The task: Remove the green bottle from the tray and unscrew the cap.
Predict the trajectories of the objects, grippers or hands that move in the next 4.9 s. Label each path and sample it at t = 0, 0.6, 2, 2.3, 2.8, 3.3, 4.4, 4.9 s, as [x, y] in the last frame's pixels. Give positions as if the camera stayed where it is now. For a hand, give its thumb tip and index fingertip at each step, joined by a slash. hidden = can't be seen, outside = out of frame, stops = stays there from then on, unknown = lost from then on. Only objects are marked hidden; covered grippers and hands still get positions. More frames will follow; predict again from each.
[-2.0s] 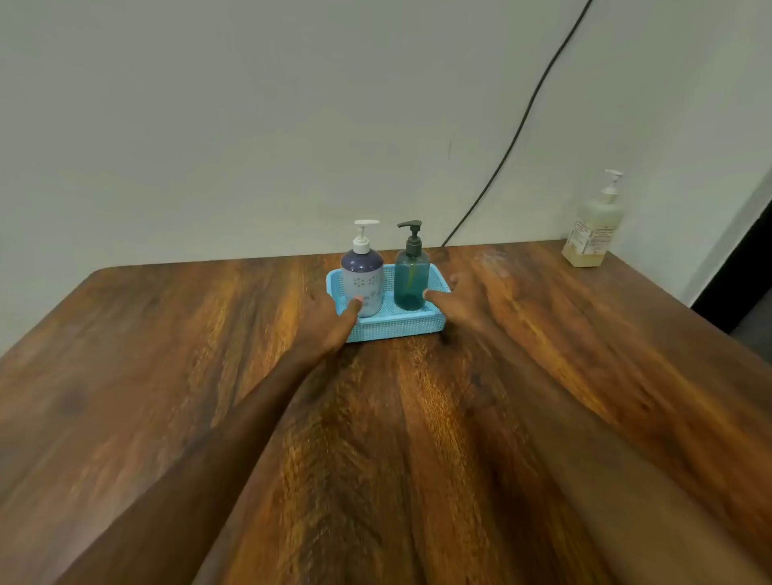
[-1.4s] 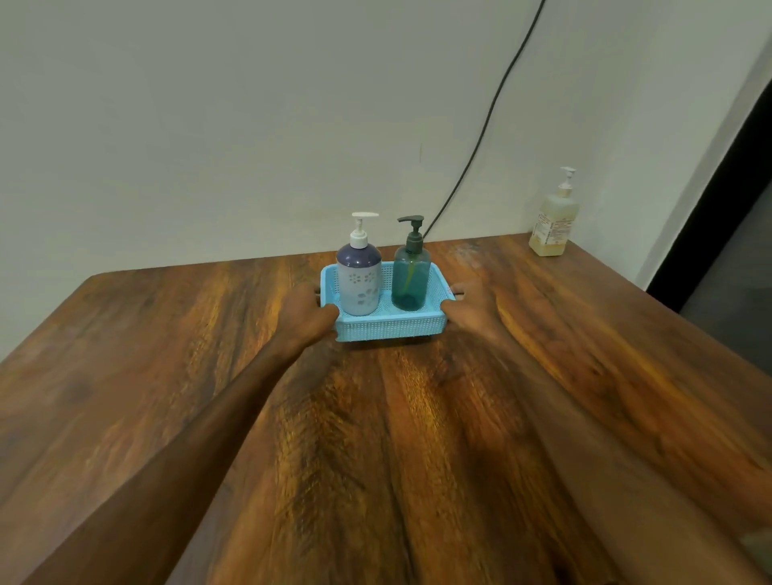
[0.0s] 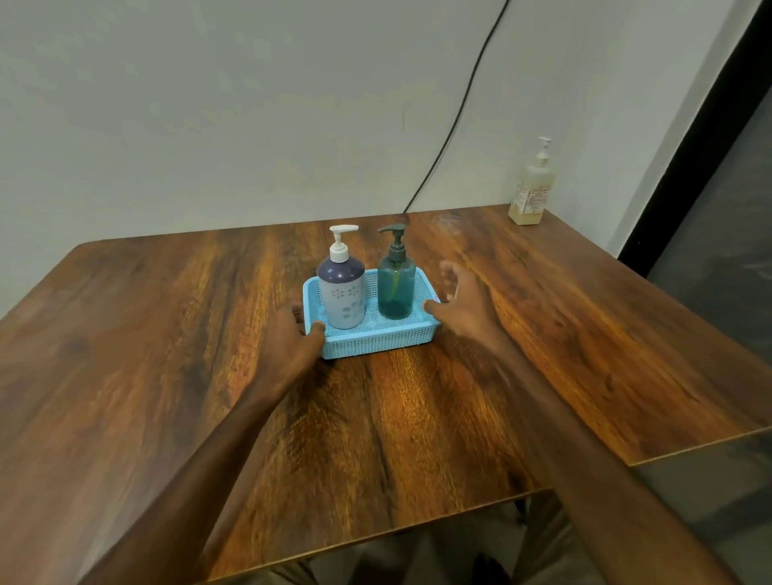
green translucent bottle: [396, 289] [395, 289] [471, 357] [473, 355] [482, 356] [476, 359] stops
green pump cap with yellow tube: [396, 242] [395, 242] [473, 311] stops
left hand: [322, 318]/[306, 306] [338, 317]/[311, 302] [480, 331]/[469, 316] [492, 327]/[471, 318] [504, 316]/[500, 303] [503, 316]/[469, 315] [503, 319]/[489, 290] [518, 324]/[467, 315]
right hand: [423, 306]/[442, 266] [384, 286]/[411, 256] [456, 366]/[472, 316] [455, 364]/[470, 320] [456, 361]/[475, 318] [451, 369]/[481, 315] [455, 368]/[478, 321] [453, 369]/[482, 322]

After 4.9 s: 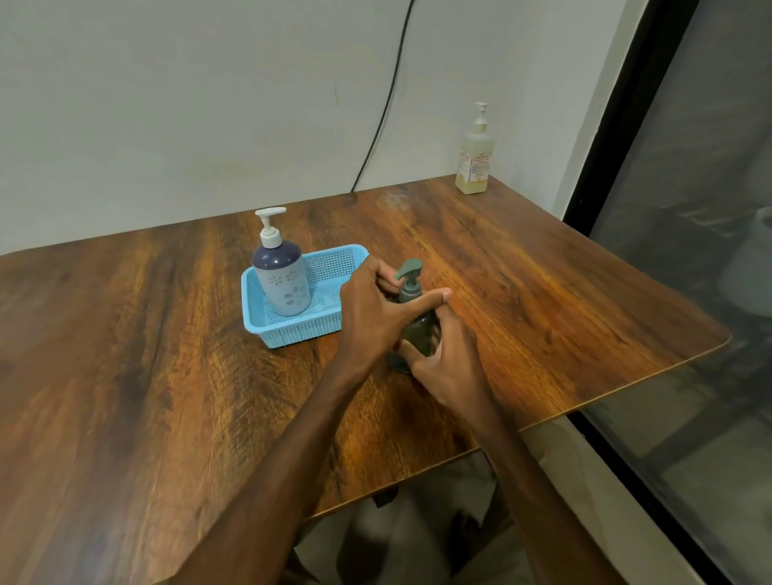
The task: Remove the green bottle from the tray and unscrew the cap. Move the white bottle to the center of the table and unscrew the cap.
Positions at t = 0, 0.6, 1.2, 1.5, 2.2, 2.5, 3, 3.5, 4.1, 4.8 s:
green translucent bottle: [416, 330] [414, 330] [414, 330] [414, 332] [408, 333] [409, 334] [412, 322] [413, 312] stops
green pump cap with yellow tube: [410, 280] [410, 278] [409, 274] [409, 282] [411, 284] [410, 278] [444, 227] [490, 209] [466, 314] [455, 320]
left hand: [448, 291]/[401, 287] [417, 296]/[413, 273] [420, 289]/[417, 274] [434, 294]/[402, 285] [436, 337]/[406, 288] [428, 337]/[403, 287] [438, 333]/[412, 281] [437, 325]/[417, 275] [436, 322]/[418, 271] [395, 271]/[395, 251]
right hand: [393, 343]/[419, 293] [393, 340]/[415, 285] [392, 340]/[414, 287] [392, 342]/[412, 293] [419, 320]/[425, 268] [396, 300]/[409, 271] [447, 247]/[445, 212] [486, 219]/[495, 202] [458, 317]/[468, 309] [454, 313]/[465, 321]

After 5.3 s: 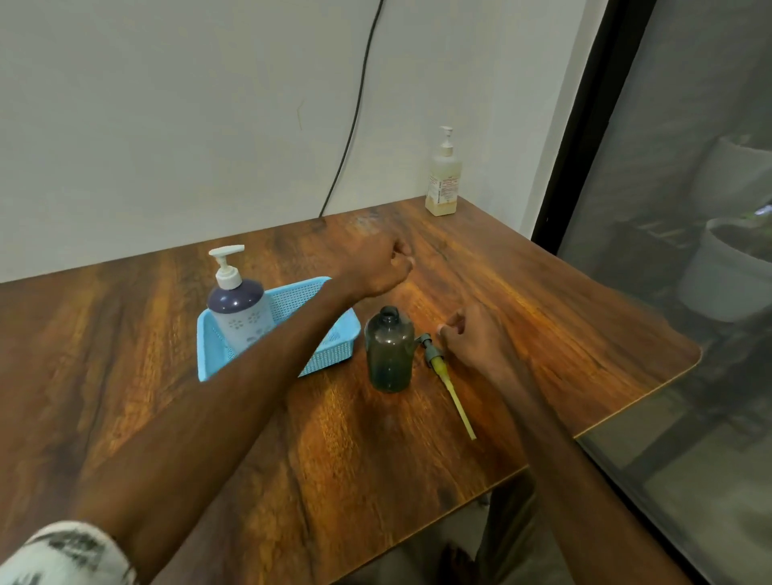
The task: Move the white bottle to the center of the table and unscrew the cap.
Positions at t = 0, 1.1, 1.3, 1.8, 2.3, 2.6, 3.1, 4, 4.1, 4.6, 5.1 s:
white square bottle with label: [443, 186] [443, 186] [443, 186] [443, 183] [441, 184] [468, 207] [513, 296] [510, 340] [511, 340] [513, 345] [517, 347]
white pump cap with tube: [446, 141] [446, 141] [446, 141] [446, 141] [446, 141] [446, 141] [446, 141] [505, 270] stops
left hand: [409, 263]/[406, 256] [411, 296]/[418, 256] [411, 293]/[417, 256] [410, 293]/[408, 254] [413, 288]/[410, 254] [407, 279]/[403, 256] [476, 256]/[475, 229] [524, 283]/[525, 286] [525, 284]/[524, 286] [552, 278]/[506, 284] [533, 292]/[530, 273]
right hand: [437, 324]/[445, 331] [430, 211]/[473, 196] [425, 198]/[464, 190] [427, 190]/[456, 182] [427, 197]/[450, 183] [449, 226]/[474, 206] [487, 320]/[519, 282] [480, 331]/[513, 292] [481, 330]/[510, 297] [482, 333]/[517, 289] [490, 321]/[513, 287]

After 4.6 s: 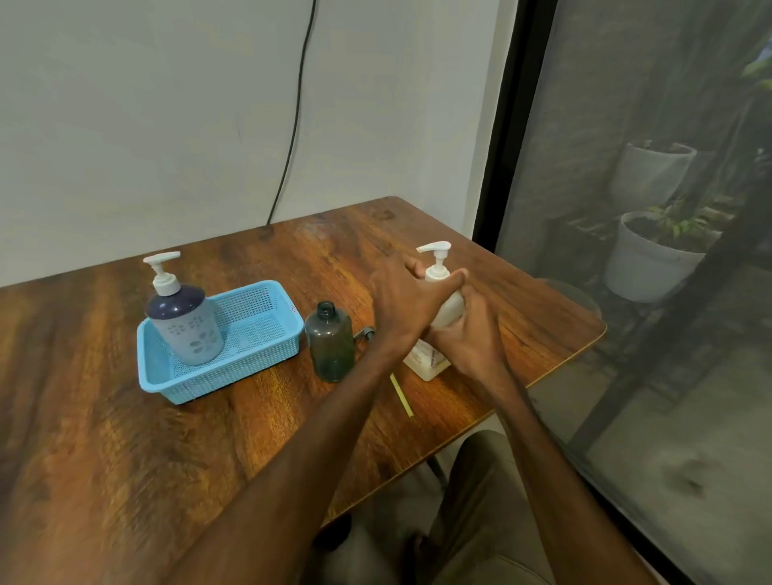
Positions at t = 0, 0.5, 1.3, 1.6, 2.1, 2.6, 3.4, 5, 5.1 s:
white pump cap with tube: [437, 264] [437, 263] [440, 261] [439, 257] [438, 262] [439, 249] [432, 216] [378, 258] [378, 275]
left hand: [465, 266]/[429, 275] [449, 279]/[448, 264] [457, 279]/[453, 265] [445, 276]/[426, 266] [460, 271]/[461, 266] [447, 267]/[430, 246] [438, 228]/[423, 212] [386, 250]/[372, 244] [386, 263]/[373, 258]

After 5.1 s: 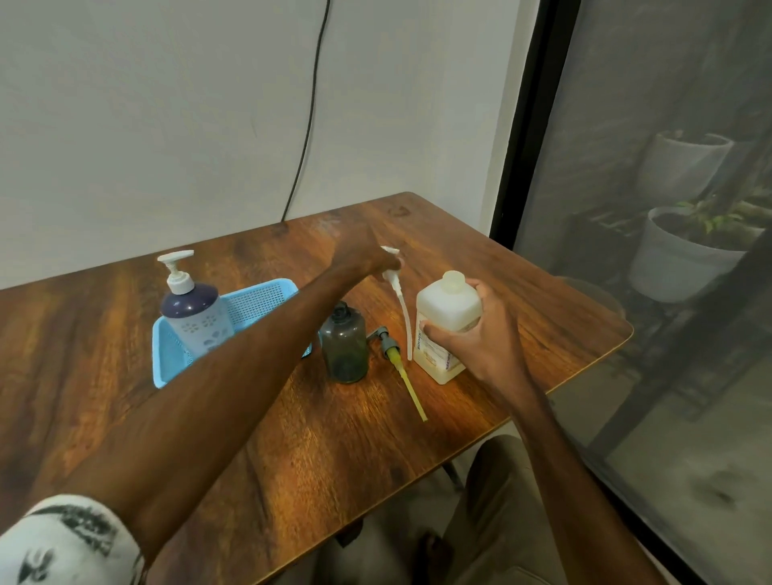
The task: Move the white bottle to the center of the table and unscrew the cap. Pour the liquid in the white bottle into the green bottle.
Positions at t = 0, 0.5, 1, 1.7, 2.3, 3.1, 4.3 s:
green translucent bottle: [344, 345] [344, 345] [344, 345] [325, 347] [214, 377] [184, 388] [192, 393]
white square bottle with label: [446, 328] [446, 327] [447, 327] [447, 341] [395, 354] stops
white pump cap with tube: [392, 274] [389, 287] [385, 301] stops
right hand: [424, 326]/[461, 276] [424, 327]/[461, 277] [422, 327]/[460, 277] [426, 351]/[465, 305] [377, 380]/[407, 309] [370, 399]/[385, 325] [380, 399]/[389, 329]

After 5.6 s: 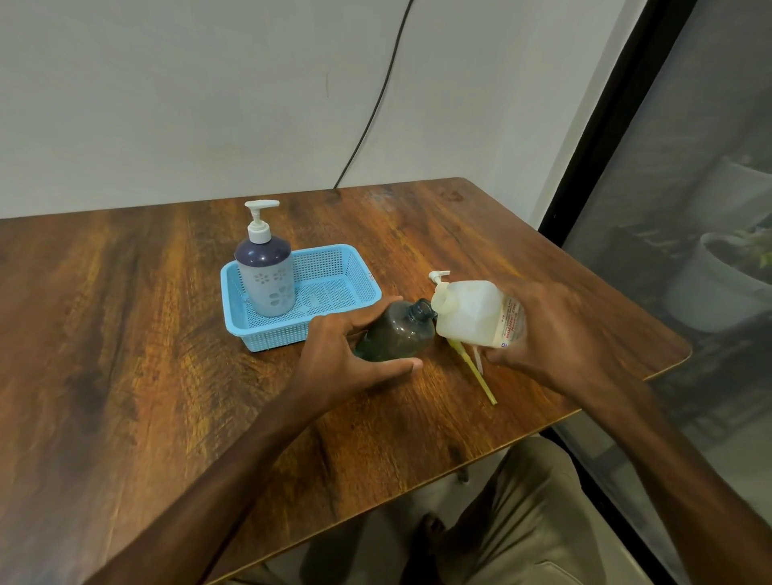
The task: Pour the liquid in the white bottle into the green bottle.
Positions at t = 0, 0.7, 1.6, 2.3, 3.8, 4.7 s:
right hand: [481, 354]/[490, 286] [479, 342]/[484, 275] [474, 341]/[479, 274] [477, 339]/[478, 273] [488, 344]/[485, 281] [498, 345]/[487, 286]

